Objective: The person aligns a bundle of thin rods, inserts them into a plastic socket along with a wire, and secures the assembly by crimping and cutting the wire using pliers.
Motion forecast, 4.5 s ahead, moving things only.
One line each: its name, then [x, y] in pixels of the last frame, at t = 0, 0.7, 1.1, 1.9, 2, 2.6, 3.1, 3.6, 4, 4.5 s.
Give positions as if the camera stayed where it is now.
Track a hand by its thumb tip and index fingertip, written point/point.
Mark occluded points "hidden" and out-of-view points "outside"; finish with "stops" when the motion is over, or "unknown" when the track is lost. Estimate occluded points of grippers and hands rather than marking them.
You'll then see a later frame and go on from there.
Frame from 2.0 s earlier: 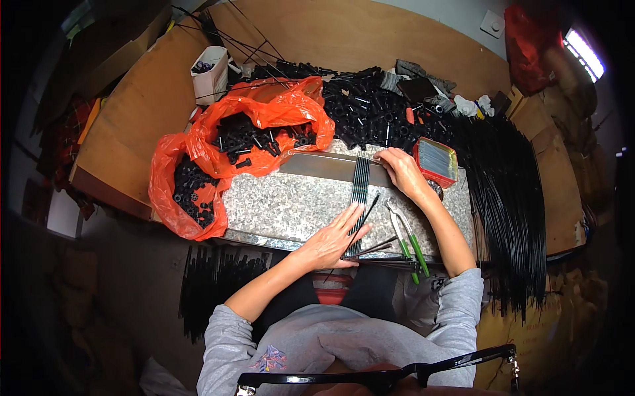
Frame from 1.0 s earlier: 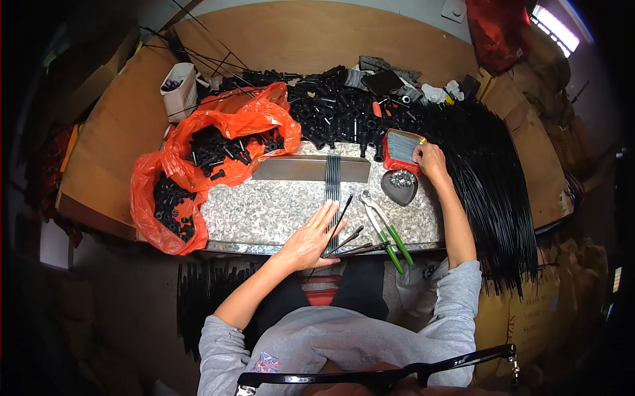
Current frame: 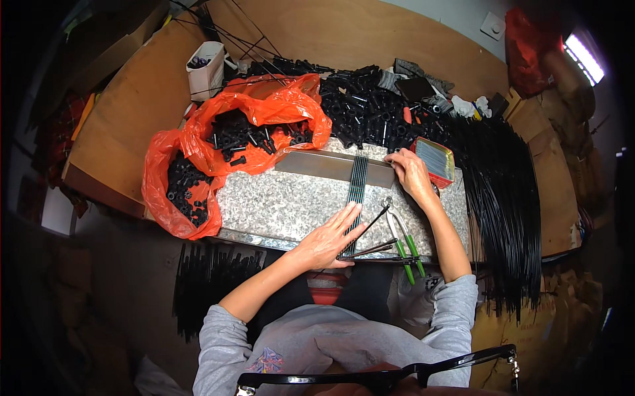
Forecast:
bundle of thin black rods: [354, 204] [354, 204] [356, 202] [355, 202] [355, 202] [355, 203] [355, 207] [355, 221] [360, 227] [376, 232]
thin metal wire: [377, 160] [372, 159] [372, 158] [368, 158] [368, 158] [363, 158] [368, 165] stops
left hand: [351, 263]/[366, 223] [350, 264]/[365, 223] [351, 263]/[366, 222] [351, 263]/[365, 223] [351, 263]/[364, 223] [350, 262]/[365, 221] [353, 261]/[365, 220] [350, 259]/[365, 221] [333, 243]/[347, 211] [368, 258]/[378, 247]
right hand: [394, 164]/[390, 159] [391, 160]/[384, 157] [390, 159]/[383, 155] [387, 157]/[379, 152] [385, 156]/[378, 151] [376, 155]/[374, 147] [383, 177]/[385, 166] [354, 251]/[353, 235] [354, 252]/[349, 244] [429, 165]/[430, 163]

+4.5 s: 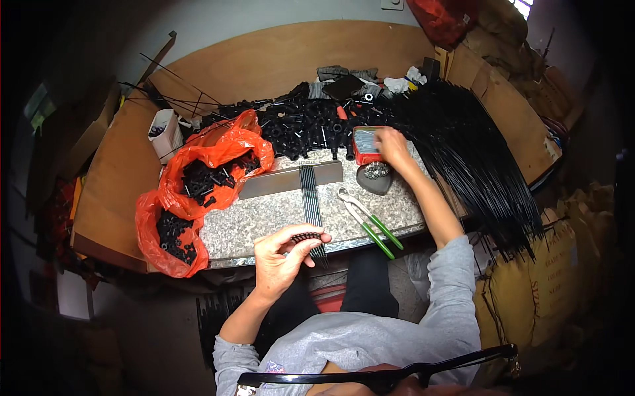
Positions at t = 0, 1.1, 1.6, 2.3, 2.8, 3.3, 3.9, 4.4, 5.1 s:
bundle of thin black rods: [313, 216] [305, 225] [306, 227] [309, 225] [309, 224] [310, 223] [321, 243] [380, 284] [299, 252]
left hand: [314, 239]/[320, 228] [303, 214]/[308, 196] [307, 214]/[311, 199] [314, 218]/[329, 206] [315, 218]/[330, 208] [320, 220]/[333, 211] [322, 257]/[328, 232] [347, 272]/[359, 258] [378, 290]/[392, 270]
right hand: [374, 148]/[375, 146] [349, 209]/[332, 202] [354, 210]/[338, 202] [352, 215]/[339, 207] [343, 208]/[339, 203] [337, 209]/[329, 195] [341, 274]/[320, 250] [383, 315]/[374, 305] [299, 260]/[298, 244]

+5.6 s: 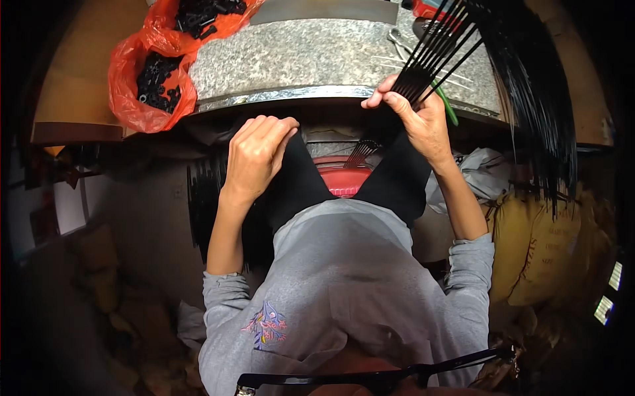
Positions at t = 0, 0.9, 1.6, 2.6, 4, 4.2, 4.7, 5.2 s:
bundle of thin black rods: [409, 87] [377, 94] [352, 180] [350, 182] [351, 197] stops
small black plastic socket: [204, 33] [204, 33] [204, 33] [229, 55] [332, 88] stops
left hand: [290, 131]/[293, 126] [391, 1]/[419, 16] [338, 94]/[337, 94] [239, 53]/[230, 53] [330, 85]/[335, 74] [331, 85]/[336, 74] [337, 91]/[342, 80] [328, 89]/[335, 77]
right hand: [387, 93]/[380, 89] [356, 119]/[347, 116] [352, 111]/[343, 114] [357, 104]/[352, 109] [350, 114]/[339, 105] [350, 113]/[339, 104] [349, 115]/[341, 114] [346, 115]/[337, 105]

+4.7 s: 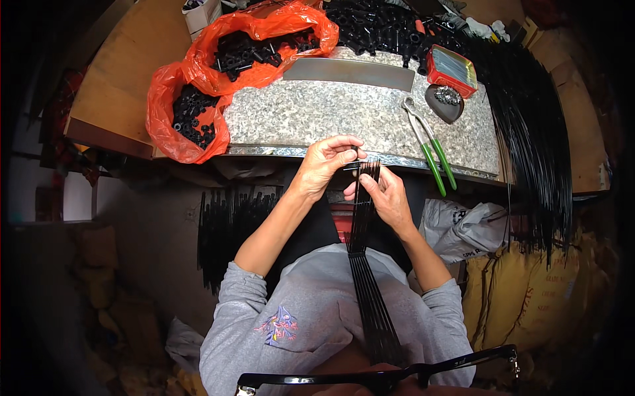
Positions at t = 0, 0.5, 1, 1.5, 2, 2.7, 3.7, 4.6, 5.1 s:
bundle of thin black rods: [357, 247] [358, 247] [357, 246] [358, 246] [360, 245] [360, 248] [356, 226] [349, 237] [352, 238]
thin metal wire: [360, 163] [366, 164] [376, 169] [370, 167] [360, 166] [363, 169] hidden hidden hidden
small black plastic socket: [353, 156] [354, 155] [355, 154] [357, 153] [359, 154] [360, 157] [359, 137] [355, 142] [370, 146]
left hand: [355, 155]/[359, 144] [347, 152]/[354, 140] [344, 169]/[344, 167] [355, 170]/[352, 156] [352, 170]/[352, 159] [347, 171]/[355, 164] [344, 157]/[358, 157] [347, 154]/[354, 155] [359, 157]/[369, 158]
right hand: [362, 176]/[355, 173] [360, 176]/[353, 166] [362, 175]/[355, 166] [362, 176]/[361, 164] [358, 176]/[351, 171] [362, 178]/[345, 175] [396, 53]/[394, 59] [346, 48]/[350, 42] [384, 97]/[379, 80]

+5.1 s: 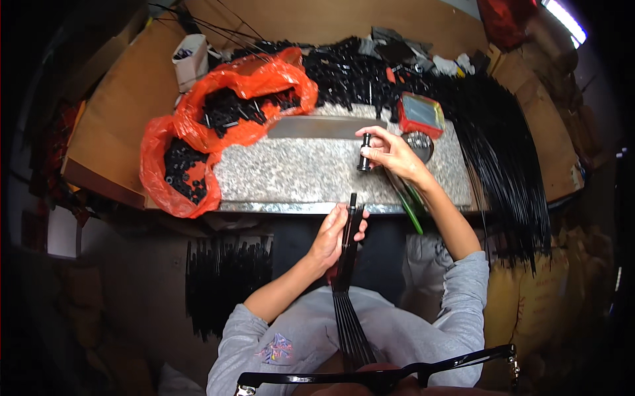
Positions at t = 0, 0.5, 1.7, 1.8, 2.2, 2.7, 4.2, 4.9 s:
bundle of thin black rods: [341, 282] [346, 292] [344, 288] [345, 287] [347, 288] [347, 288] [306, 217] [291, 207]
long black plastic sleeve: [365, 152] [380, 193] [365, 193] [363, 191] [360, 194] [354, 193] [305, 175] [299, 183]
left hand: [343, 209]/[351, 209] [362, 215]/[367, 215] [354, 211]/[363, 206] [351, 211]/[361, 206] [349, 211]/[366, 210] [344, 212]/[361, 213] [306, 194]/[321, 182] [289, 204]/[295, 186]
right hand: [362, 152]/[357, 136] [370, 190]/[382, 181] [361, 195]/[363, 180] [361, 205]/[366, 179] [357, 221]/[366, 200] [360, 221]/[365, 217] [317, 200]/[312, 200] [313, 208]/[302, 198]

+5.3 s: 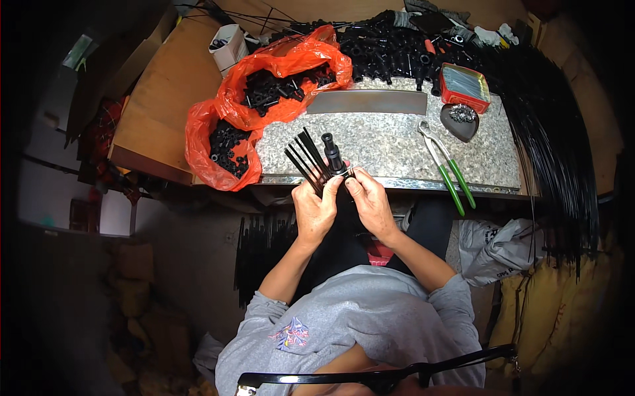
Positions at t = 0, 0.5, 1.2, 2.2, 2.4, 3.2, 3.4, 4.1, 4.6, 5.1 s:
bundle of thin black rods: [319, 178] [319, 182] [316, 184] [307, 178] [309, 180] [307, 184] [307, 183] [302, 176] [305, 177] [304, 182]
thin metal wire: [346, 171] [346, 176] [348, 180] [339, 175] [339, 176] [341, 184] [339, 183] [336, 173] [339, 175] [332, 176]
long black plastic sleeve: [332, 154] [330, 159] [326, 163] [318, 155] [320, 157] [321, 166] [321, 165] [318, 155] [318, 159] [315, 160]
right hand: [347, 180]/[344, 180] [343, 184]/[342, 179] [337, 192]/[340, 178] [334, 188]/[342, 182] [335, 188]/[343, 181] [334, 195]/[337, 179] [334, 193]/[336, 178] [334, 187]/[339, 178] [334, 184]/[338, 175] [337, 191]/[339, 179]

